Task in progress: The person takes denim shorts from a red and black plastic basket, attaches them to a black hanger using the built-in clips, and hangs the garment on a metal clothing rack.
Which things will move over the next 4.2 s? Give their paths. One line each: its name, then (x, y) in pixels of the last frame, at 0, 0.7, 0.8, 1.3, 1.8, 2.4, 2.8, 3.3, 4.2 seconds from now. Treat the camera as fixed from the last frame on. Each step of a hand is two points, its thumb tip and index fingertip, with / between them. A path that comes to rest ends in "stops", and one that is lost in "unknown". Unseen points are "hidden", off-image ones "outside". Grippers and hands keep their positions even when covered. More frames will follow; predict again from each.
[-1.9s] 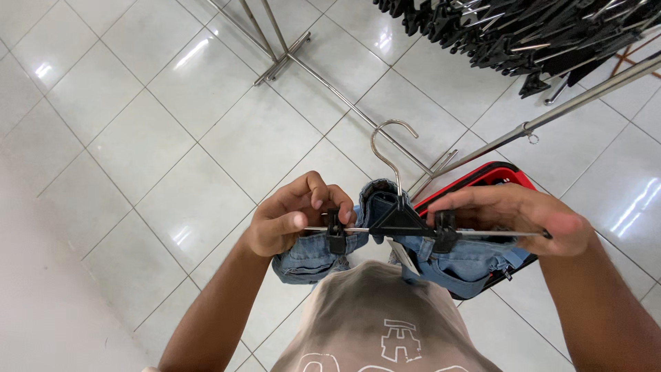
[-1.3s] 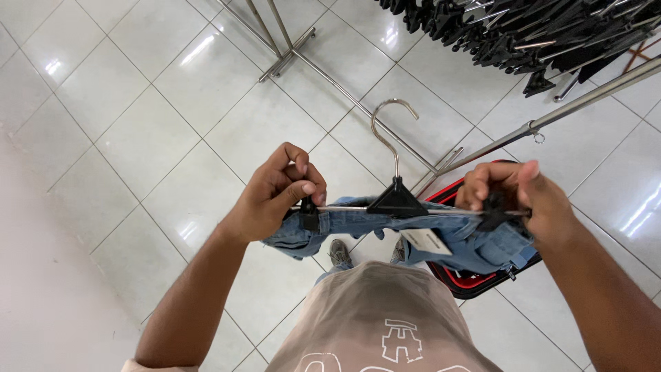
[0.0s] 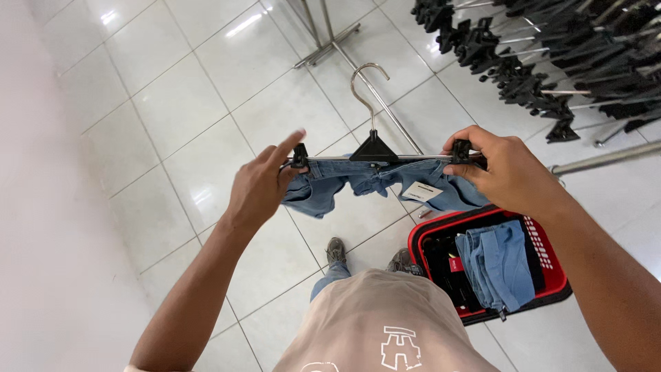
light blue denim shorts: (380, 184) (335, 184) (325, 177) (268, 121) (245, 98) (275, 69) (266, 33) outside outside
black clip hanger: (373, 150) (333, 146) (323, 139) (261, 99) (238, 75) (260, 43) (253, 6) outside outside
left hand: (300, 168)/(298, 134) (247, 203)/(240, 199) (233, 192)/(228, 191) (187, 136)/(186, 95) (203, 82)/(223, 61) (212, 51)/(207, 13) (209, 35)/(211, 13) outside outside
right hand: (446, 171)/(448, 156) (404, 144)/(398, 130) (393, 138)/(387, 124) (315, 91)/(309, 78) (292, 68)/(286, 59) (310, 36)/(308, 23) outside outside outside

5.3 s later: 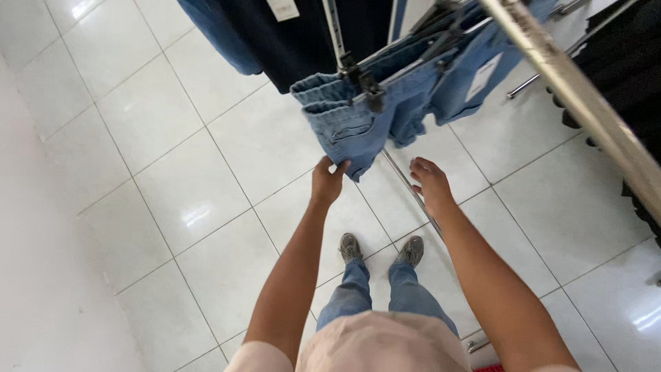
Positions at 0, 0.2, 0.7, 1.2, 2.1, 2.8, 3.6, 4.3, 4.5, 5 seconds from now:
light blue denim shorts: (408, 98) (415, 100) (413, 115) (420, 117) (396, 108) (419, 131) (418, 123) (414, 117) stops
left hand: (348, 164)/(337, 153) (327, 161)/(327, 155) (335, 184)/(325, 178) (319, 180)/(314, 172) (299, 178)/(295, 176) (410, 196)/(400, 187) (416, 171)/(409, 172) (393, 185)/(395, 166) (406, 164)/(398, 166) (395, 171)/(387, 173)
right hand: (414, 161)/(417, 158) (415, 134)/(405, 135) (405, 152)/(403, 157) (404, 163)/(407, 161) (434, 129)/(425, 131) (467, 216)/(461, 213) (493, 223)/(488, 223) (477, 198)/(489, 191) (490, 187)/(489, 189) (480, 194)/(490, 198)

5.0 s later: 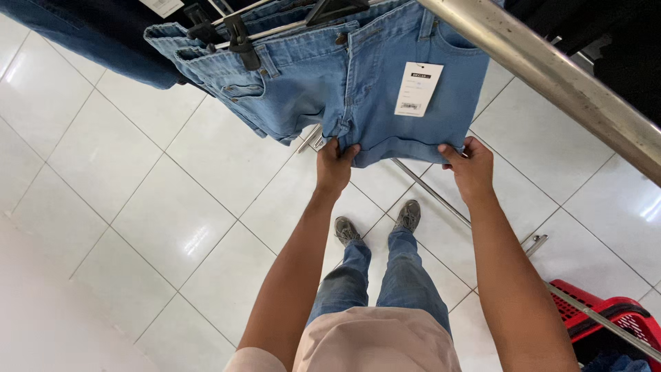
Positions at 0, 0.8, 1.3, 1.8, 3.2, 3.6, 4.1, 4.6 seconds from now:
light blue denim shorts: (349, 88) (353, 89) (347, 89) (341, 92) (370, 155) (370, 155) hidden hidden
left hand: (351, 146)/(344, 151) (350, 157)/(343, 153) (352, 160)/(354, 159) (354, 157)/(348, 159) (441, 323)/(441, 306) outside outside outside
right hand: (445, 144)/(457, 145) (441, 162)/(447, 163) (424, 157)/(423, 164) (386, 155)/(388, 158) outside outside outside outside

